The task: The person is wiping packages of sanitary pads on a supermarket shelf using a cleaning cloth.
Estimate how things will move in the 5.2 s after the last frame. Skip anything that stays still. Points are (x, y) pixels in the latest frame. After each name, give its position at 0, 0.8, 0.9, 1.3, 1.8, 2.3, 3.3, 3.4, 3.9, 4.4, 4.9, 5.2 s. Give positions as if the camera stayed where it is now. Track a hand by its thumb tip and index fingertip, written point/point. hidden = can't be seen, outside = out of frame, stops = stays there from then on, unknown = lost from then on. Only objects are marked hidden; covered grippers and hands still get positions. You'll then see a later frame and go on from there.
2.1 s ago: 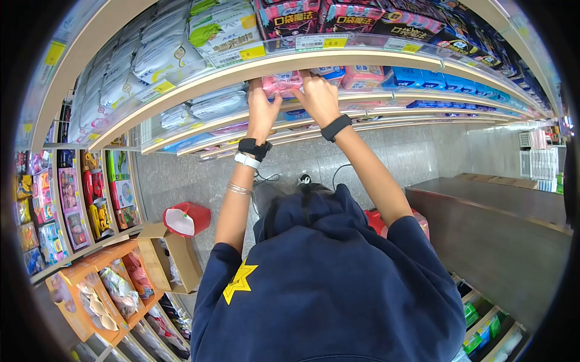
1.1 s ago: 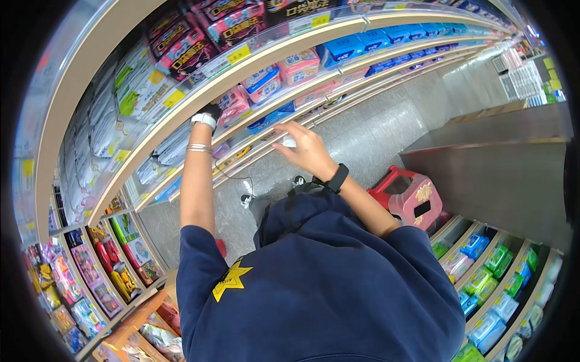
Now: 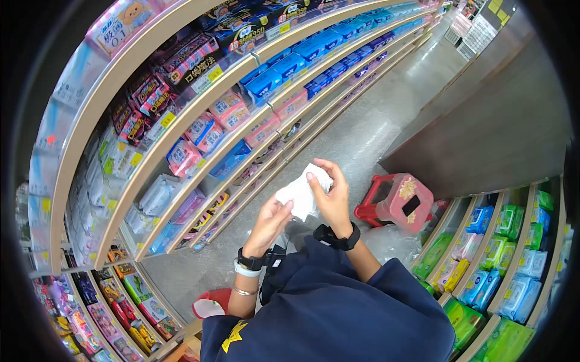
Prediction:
white cleaning cloth: (303, 191) (395, 249) (402, 249) (424, 238) (397, 203) (392, 211) (372, 210) (386, 192) (412, 206) (388, 208) (383, 173) (367, 205)
left hand: (287, 200)/(297, 189) (391, 253)/(390, 245) (391, 248)/(389, 241) (383, 216)/(407, 215) (385, 216)/(384, 203) (372, 220)/(365, 205) (353, 220)/(351, 210) (373, 224)/(361, 208) (370, 228)/(380, 212) (360, 229)/(353, 207) (343, 220)/(346, 205) (340, 216)/(358, 194)
right hand: (310, 176)/(315, 164) (412, 235)/(411, 235) (425, 232)/(421, 234) (444, 223)/(438, 219) (410, 182)/(403, 180) (406, 164)/(391, 163) (391, 193)/(377, 183) (411, 188)/(404, 178) (432, 170)/(419, 155) (409, 161)/(395, 177) (388, 189)/(383, 182) (381, 224)/(370, 217)

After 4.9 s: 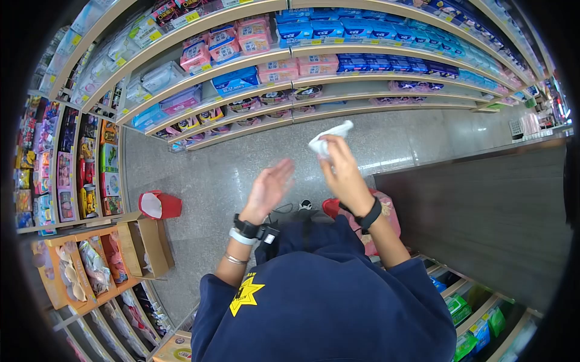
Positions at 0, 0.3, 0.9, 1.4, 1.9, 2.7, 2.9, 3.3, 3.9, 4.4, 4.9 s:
white cleaning cloth: (328, 138) (298, 163) (305, 177) (314, 171) (310, 176) (287, 156) (278, 130) (266, 79) (294, 84) (267, 50) (290, 37)
pink and blue sanitary pad pack: (223, 44) (223, 44) (223, 44) (223, 44) (223, 44) (223, 44) (223, 44) (223, 44) (225, 49) (226, 42) (240, 70)
left hand: (273, 167)/(288, 159) (268, 156)/(300, 151) (288, 163)/(309, 162) (310, 170)/(318, 160) (302, 171)/(313, 162) (277, 161)/(265, 141) (261, 134)/(254, 120) (222, 54)/(212, 42) (223, 56)/(218, 40) (229, 66)/(208, 30) (249, 92)/(207, 57)
right hand: (325, 158)/(323, 146) (297, 189)/(290, 173) (313, 166)/(300, 167) (325, 172)/(322, 164) (326, 168)/(327, 161) (290, 149)/(280, 149) (284, 120)/(276, 122) (271, 70)/(269, 72) (298, 77)/(298, 77) (260, 48)/(259, 50) (278, 42)/(280, 37)

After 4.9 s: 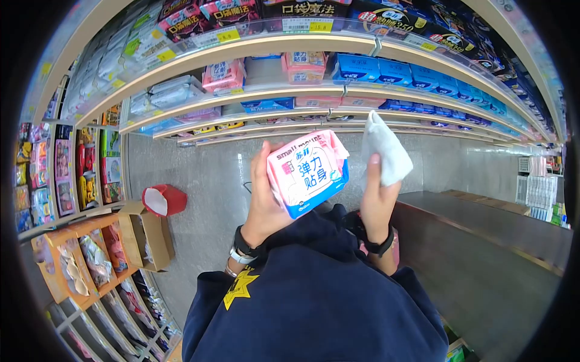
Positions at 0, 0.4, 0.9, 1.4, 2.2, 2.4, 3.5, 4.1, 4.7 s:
white cleaning cloth: (386, 150) (304, 220) (277, 188) (356, 152) (359, 164) (361, 156) (326, 242) (328, 208) (357, 163)
pink and blue sanitary pad pack: (308, 173) (301, 168) (296, 161) (304, 172) (302, 180) (322, 187) (282, 168) (298, 195) (327, 204)
left hand: (314, 200)/(261, 142) (303, 189)/(265, 143) (293, 189)/(262, 148) (308, 191)/(273, 148) (315, 210)/(262, 151) (331, 240)/(290, 161) (296, 191)/(246, 151) (309, 211)/(266, 164) (325, 218)/(303, 181)
right hand: (371, 157)/(370, 134) (316, 222)/(289, 193) (292, 199)/(274, 161) (357, 163)/(346, 143) (367, 164)/(347, 151) (355, 174)/(336, 160) (338, 243)/(309, 224) (335, 212)/(316, 178) (364, 177)/(341, 167)

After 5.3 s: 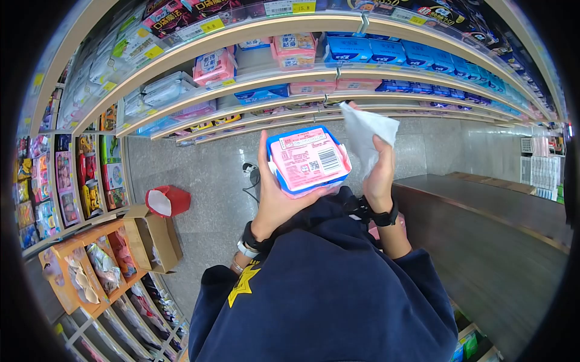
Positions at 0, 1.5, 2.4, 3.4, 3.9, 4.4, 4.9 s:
white cleaning cloth: (369, 134) (294, 201) (301, 172) (332, 182) (358, 86) (332, 127) (325, 155)
pink and blue sanitary pad pack: (307, 161) (271, 158) (271, 180) (311, 125) (330, 110) (284, 136) (277, 149)
left hand: (326, 192)/(267, 132) (256, 179)/(273, 156) (215, 183)/(259, 148) (292, 168)/(272, 131) (294, 103)/(315, 93) (247, 137)/(283, 124) (252, 153)/(258, 116)
right hand: (373, 138)/(355, 115) (296, 208)/(283, 164) (315, 181)/(287, 143) (349, 148)/(327, 134) (364, 89)/(347, 91) (329, 130)/(316, 116) (321, 161)/(302, 137)

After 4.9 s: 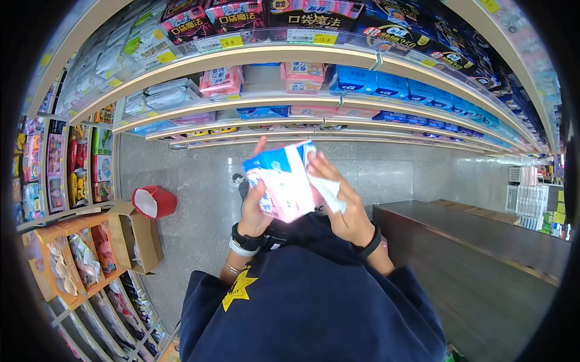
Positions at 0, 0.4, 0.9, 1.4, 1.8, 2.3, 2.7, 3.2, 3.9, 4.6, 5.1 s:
white cleaning cloth: (328, 192) (373, 194) (343, 217) (339, 199) (339, 181) (306, 138) hidden hidden hidden (333, 139) (371, 178)
pink and blue sanitary pad pack: (283, 181) (292, 179) (267, 169) (287, 184) (273, 160) (271, 111) (247, 86) (256, 77) (261, 78) stops
left hand: (260, 183)/(265, 143) (290, 190)/(263, 144) (243, 178)/(242, 147) (275, 182)/(269, 147) (258, 158)/(259, 143) (269, 131)/(257, 116) (247, 110)/(225, 84) (248, 85)/(238, 64) (250, 86)/(243, 62) (262, 58)/(260, 56) (274, 59)/(270, 57)
right hand: (323, 196)/(308, 173) (379, 201)/(356, 167) (350, 212)/(332, 191) (339, 199)/(323, 176) (332, 183)/(339, 157) (284, 142)/(300, 117) (274, 99)/(265, 81) (278, 76)/(272, 62) (279, 78)/(271, 65) (333, 146)/(336, 125) (386, 174)/(380, 163)

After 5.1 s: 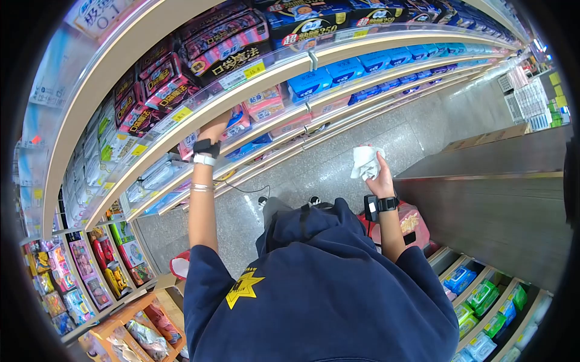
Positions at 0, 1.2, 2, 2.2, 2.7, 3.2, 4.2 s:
white cleaning cloth: (366, 163) (329, 126) (299, 104) (331, 133) (345, 175) (354, 159) (324, 228)
pink sanitary pad pack with cartoon: (265, 103) (270, 100) (273, 111) (290, 145) (319, 207) (307, 201) (301, 184)
left hand: (229, 102)/(225, 101) (274, 114)/(261, 85) (274, 126)/(272, 104) (294, 165)/(285, 140) (329, 226)/(286, 204) (322, 214)/(267, 199) (306, 200)/(261, 193)
right hand: (378, 153)/(369, 145) (330, 120)/(325, 116) (302, 98)/(293, 93) (335, 125)/(323, 114) (340, 185)/(325, 171) (358, 163)/(348, 142) (324, 236)/(305, 220)

